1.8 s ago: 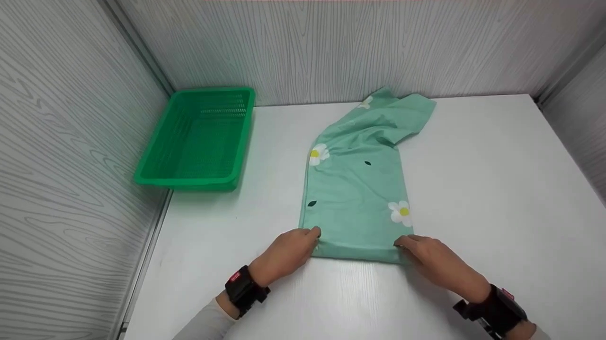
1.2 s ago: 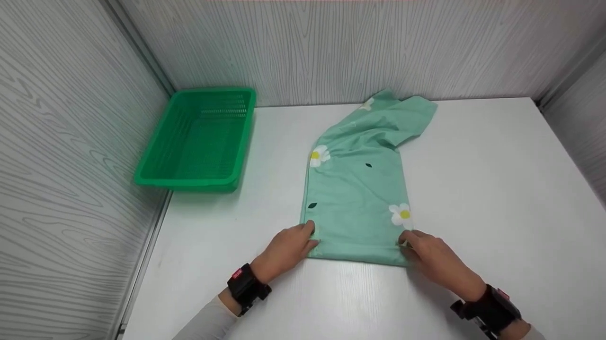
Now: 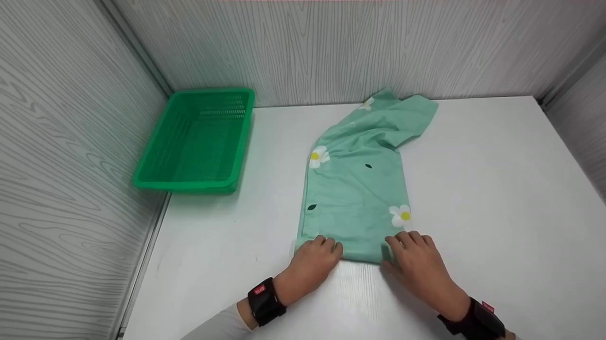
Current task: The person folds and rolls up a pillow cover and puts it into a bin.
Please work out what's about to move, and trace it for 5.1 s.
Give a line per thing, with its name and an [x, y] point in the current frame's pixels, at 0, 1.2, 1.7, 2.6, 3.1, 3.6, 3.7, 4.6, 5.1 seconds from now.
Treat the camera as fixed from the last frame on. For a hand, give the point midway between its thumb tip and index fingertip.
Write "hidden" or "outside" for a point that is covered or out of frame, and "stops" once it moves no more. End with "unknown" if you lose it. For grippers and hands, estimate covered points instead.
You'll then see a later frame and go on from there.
left hand: [328, 244] [332, 234] [333, 232] [333, 225] [333, 223] [335, 231] [336, 231] [338, 227] [335, 226]
right hand: [382, 248] [380, 238] [381, 230] [377, 229] [371, 233] [373, 234] [374, 235] [377, 228] [379, 221]

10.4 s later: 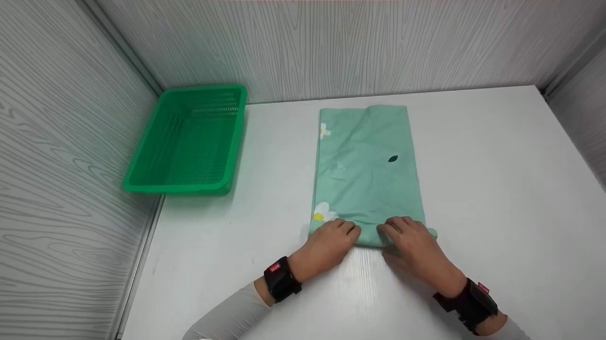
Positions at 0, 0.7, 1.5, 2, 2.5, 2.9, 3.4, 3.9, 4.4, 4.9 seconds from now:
left hand: [348, 228] [338, 229] [332, 220] [335, 213] [347, 228] [345, 217] [341, 221] [347, 218] [345, 221] [345, 211]
right hand: [380, 234] [392, 228] [396, 225] [395, 221] [400, 215] [390, 228] [388, 226] [387, 216] [386, 205] [384, 208]

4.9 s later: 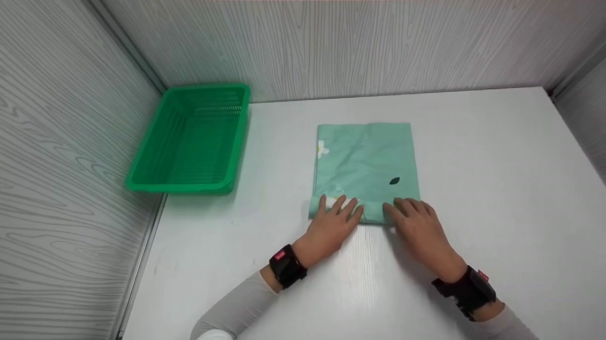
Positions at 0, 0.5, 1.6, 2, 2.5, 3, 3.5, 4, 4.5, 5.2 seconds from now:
mint green floral pillow cover: [365, 175] [366, 172] [366, 167] [366, 165] [365, 163] [365, 161] [365, 163] [365, 173] stops
left hand: [348, 212] [348, 204] [347, 198] [349, 192] [348, 183] [346, 180] [345, 183] [343, 187] [346, 188] [351, 189]
right hand: [388, 210] [386, 212] [385, 193] [384, 184] [379, 190] [379, 182] [379, 180] [379, 189] [378, 190] [382, 184]

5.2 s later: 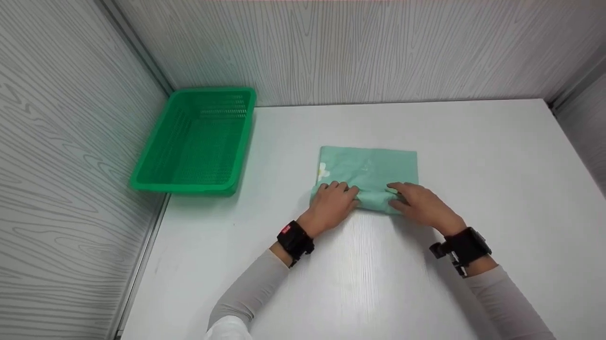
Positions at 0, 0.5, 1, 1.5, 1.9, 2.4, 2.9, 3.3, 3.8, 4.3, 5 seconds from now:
right hand: [384, 190] [389, 194] [389, 188] [387, 185] [383, 192] [382, 194] [381, 189] [380, 180] [380, 175] [379, 190] [378, 177]

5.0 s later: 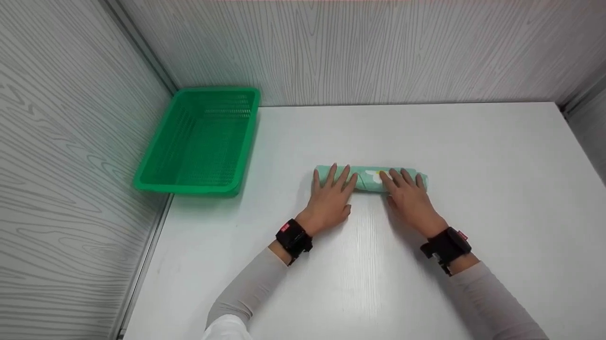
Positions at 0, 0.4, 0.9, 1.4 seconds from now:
right hand: [383, 181] [382, 172] [377, 168] [374, 170]

